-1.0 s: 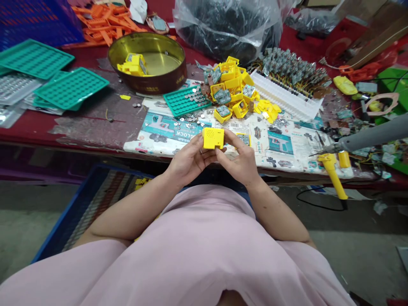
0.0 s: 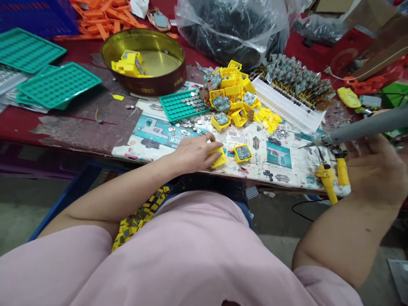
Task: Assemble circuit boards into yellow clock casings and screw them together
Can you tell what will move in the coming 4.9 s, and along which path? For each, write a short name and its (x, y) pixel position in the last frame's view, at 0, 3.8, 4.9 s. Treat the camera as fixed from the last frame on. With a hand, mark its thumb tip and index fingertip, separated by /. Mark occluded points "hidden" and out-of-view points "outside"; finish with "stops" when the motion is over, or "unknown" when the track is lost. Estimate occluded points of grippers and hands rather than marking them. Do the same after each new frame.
yellow clock casing: (130, 61) hidden (200, 138)
grey electric screwdriver: (370, 127) (330, 150) (341, 155)
left hand: (218, 152)/(220, 146) (147, 54)/(128, 50) (197, 122)/(216, 132)

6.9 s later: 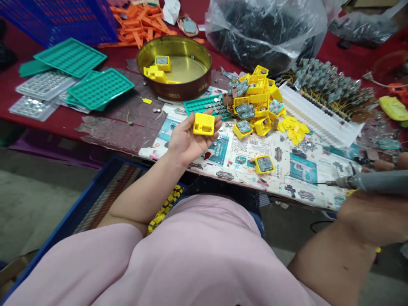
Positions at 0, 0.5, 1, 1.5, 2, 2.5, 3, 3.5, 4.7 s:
yellow clock casing: (204, 124) (214, 132) (213, 135) (210, 142) (166, 145) (183, 146) (191, 143) (197, 146) (193, 164)
grey electric screwdriver: (382, 182) (385, 192) (387, 204) (382, 196) (361, 175) stops
left hand: (192, 113)/(212, 109) (206, 119)/(218, 112) (201, 123)/(220, 120) (201, 130)/(219, 123) (160, 133)/(173, 121) (175, 134)/(184, 122) (181, 137)/(189, 127) (189, 142)/(194, 136) (186, 159)/(204, 153)

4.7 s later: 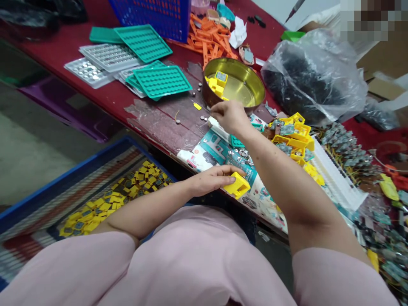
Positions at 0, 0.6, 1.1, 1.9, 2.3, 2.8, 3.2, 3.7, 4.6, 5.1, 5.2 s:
yellow clock casing: (237, 185) (234, 183) (227, 160) (229, 162) (236, 165) (242, 171) (241, 169) (237, 166) stops
left hand: (239, 181)/(244, 177) (237, 178)/(243, 175) (231, 157)/(229, 149) (234, 163)/(232, 151) (240, 166)/(239, 153) (249, 177)/(246, 159) (245, 174)/(242, 156) (239, 170)/(238, 153) (240, 172)/(236, 154) (237, 169)/(235, 152) (237, 169)/(235, 153)
right hand: (212, 113)/(206, 111) (217, 115)/(212, 115) (252, 164)/(249, 163) (248, 156)/(246, 157) (257, 168)/(259, 157) (254, 176)/(248, 176) (260, 158)/(255, 156) (252, 154)/(248, 154) stops

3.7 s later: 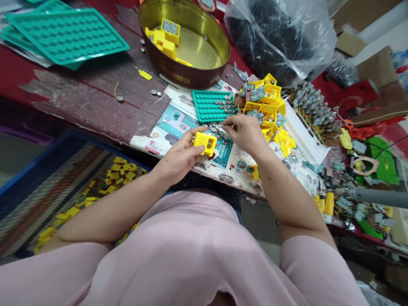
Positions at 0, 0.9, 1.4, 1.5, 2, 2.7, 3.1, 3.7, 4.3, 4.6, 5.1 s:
yellow clock casing: (205, 144) (203, 145) (201, 143) (201, 143) (212, 149) (224, 156) (241, 163) (247, 161) (254, 168) (250, 166) (247, 165)
bunch of silver button batteries: hidden hidden hidden hidden hidden (230, 157) (239, 158) (253, 159) hidden hidden hidden
left hand: (208, 148)/(206, 129) (208, 150)/(204, 130) (205, 147)/(201, 129) (205, 147)/(202, 129) (221, 156)/(213, 137) (234, 165)/(227, 144) (246, 159)/(242, 150) (239, 149)/(248, 151) (253, 160)/(251, 164) (244, 157)/(249, 163) (242, 157)/(248, 161)
right hand: (224, 128)/(221, 128) (220, 129)/(219, 131) (221, 132)/(218, 133) (222, 131)/(219, 131) (223, 150)/(216, 147) (233, 156)/(234, 145) (249, 162)/(238, 149) (248, 177)/(258, 164) (272, 166)/(254, 161) (261, 165)/(247, 154) (250, 172)/(246, 148)

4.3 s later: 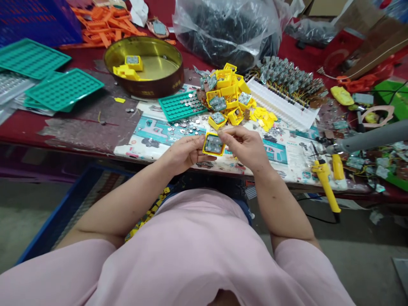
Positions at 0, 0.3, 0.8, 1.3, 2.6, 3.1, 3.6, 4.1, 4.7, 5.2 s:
yellow clock casing: (214, 144) (215, 144) (213, 145) (202, 152) (211, 144) (214, 148) (215, 147) (213, 148) (215, 147) (215, 143)
left hand: (209, 136)/(215, 143) (209, 139)/(215, 143) (207, 139)/(212, 141) (203, 156)/(209, 135) (205, 141)/(215, 143) (209, 141)/(218, 151) (204, 143)/(216, 150) (201, 140)/(215, 147) (204, 139)/(222, 150) (203, 137)/(224, 148)
right hand: (219, 135)/(216, 139) (214, 138)/(211, 135) (211, 149)/(209, 130) (207, 160)/(205, 144) (217, 150)/(215, 136) (215, 144)/(214, 136) (210, 148)/(214, 135) (207, 151)/(212, 133) (216, 146)/(214, 133) (225, 141)/(219, 134)

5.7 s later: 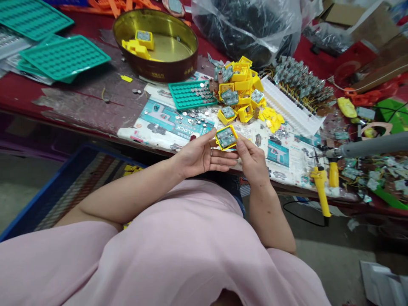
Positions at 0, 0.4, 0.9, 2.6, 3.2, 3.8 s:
yellow clock casing: (227, 138) (222, 141) (218, 145) (206, 147) (250, 140) (251, 142)
bunch of silver button batteries: hidden hidden (218, 151) hidden (201, 146) (201, 147)
left hand: (214, 130)/(235, 145) (214, 132)/(228, 138) (216, 136)/(229, 131) (213, 132)/(230, 132) (210, 141)/(215, 125) (211, 139)/(217, 127)
right hand: (236, 140)/(229, 133) (228, 155)/(224, 142) (218, 158)/(224, 136) (204, 156)/(200, 138) (264, 131)/(249, 126) (262, 136)/(249, 131)

